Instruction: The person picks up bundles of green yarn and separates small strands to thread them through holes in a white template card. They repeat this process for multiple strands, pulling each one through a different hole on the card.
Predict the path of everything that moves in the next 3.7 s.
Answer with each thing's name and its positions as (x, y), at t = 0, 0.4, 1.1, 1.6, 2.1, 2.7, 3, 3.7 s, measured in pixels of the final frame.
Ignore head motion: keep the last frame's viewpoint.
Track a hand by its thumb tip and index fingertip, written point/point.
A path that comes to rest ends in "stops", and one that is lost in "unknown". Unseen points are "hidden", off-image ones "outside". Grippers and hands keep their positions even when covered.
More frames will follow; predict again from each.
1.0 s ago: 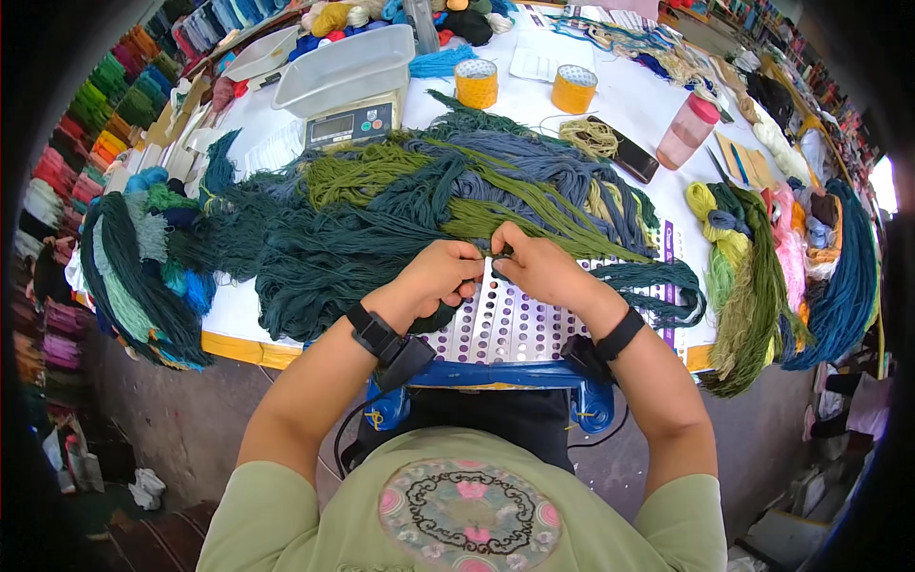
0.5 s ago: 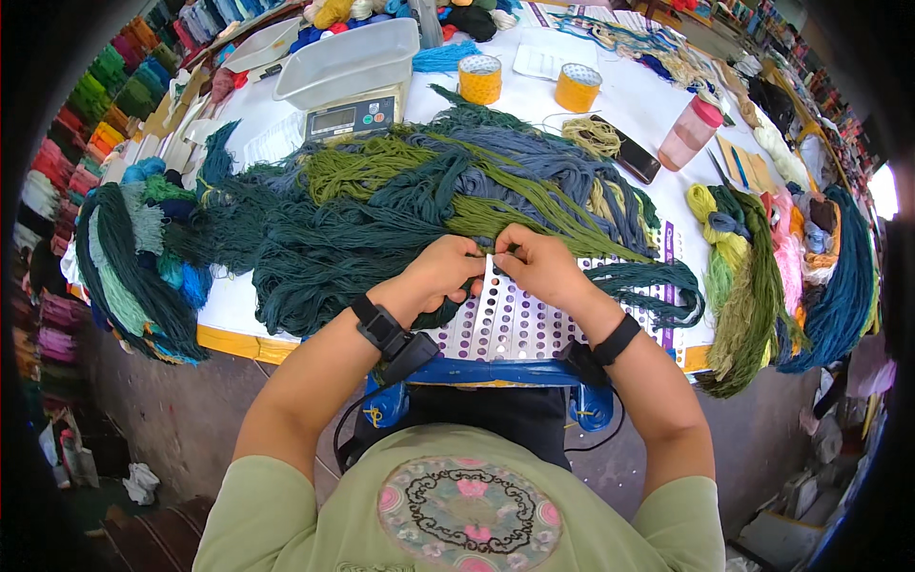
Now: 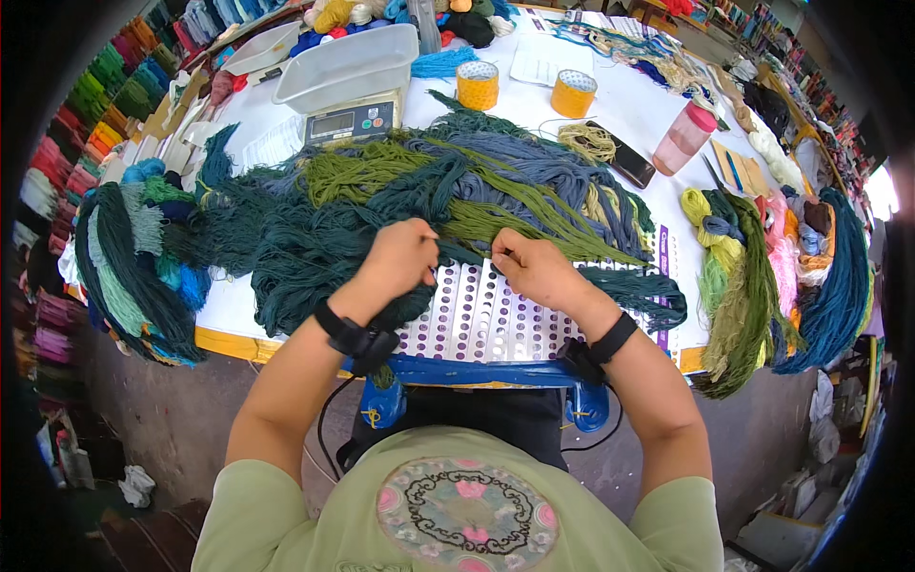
small bunch of dark green yarn strands: (622, 283) (613, 286) (617, 289) (401, 240) (474, 271) (454, 252) (436, 248) (431, 247)
white perforated template card: (486, 312) (486, 314) (480, 324) (485, 314) (485, 318) (485, 316) (485, 314) (482, 330)
left hand: (435, 243)/(437, 243) (452, 257)/(448, 262) (483, 267)/(494, 272) (281, 167)/(278, 161) (475, 269)/(470, 269) (437, 250)/(431, 239) (418, 214)/(443, 199) (321, 179)/(417, 185)
right hand: (496, 260)/(500, 256) (498, 265)/(503, 260) (486, 263)/(496, 267) (490, 253)/(500, 261) (499, 261)/(502, 255) (505, 259)/(504, 260) (500, 259)/(500, 256) (480, 234)/(472, 242)

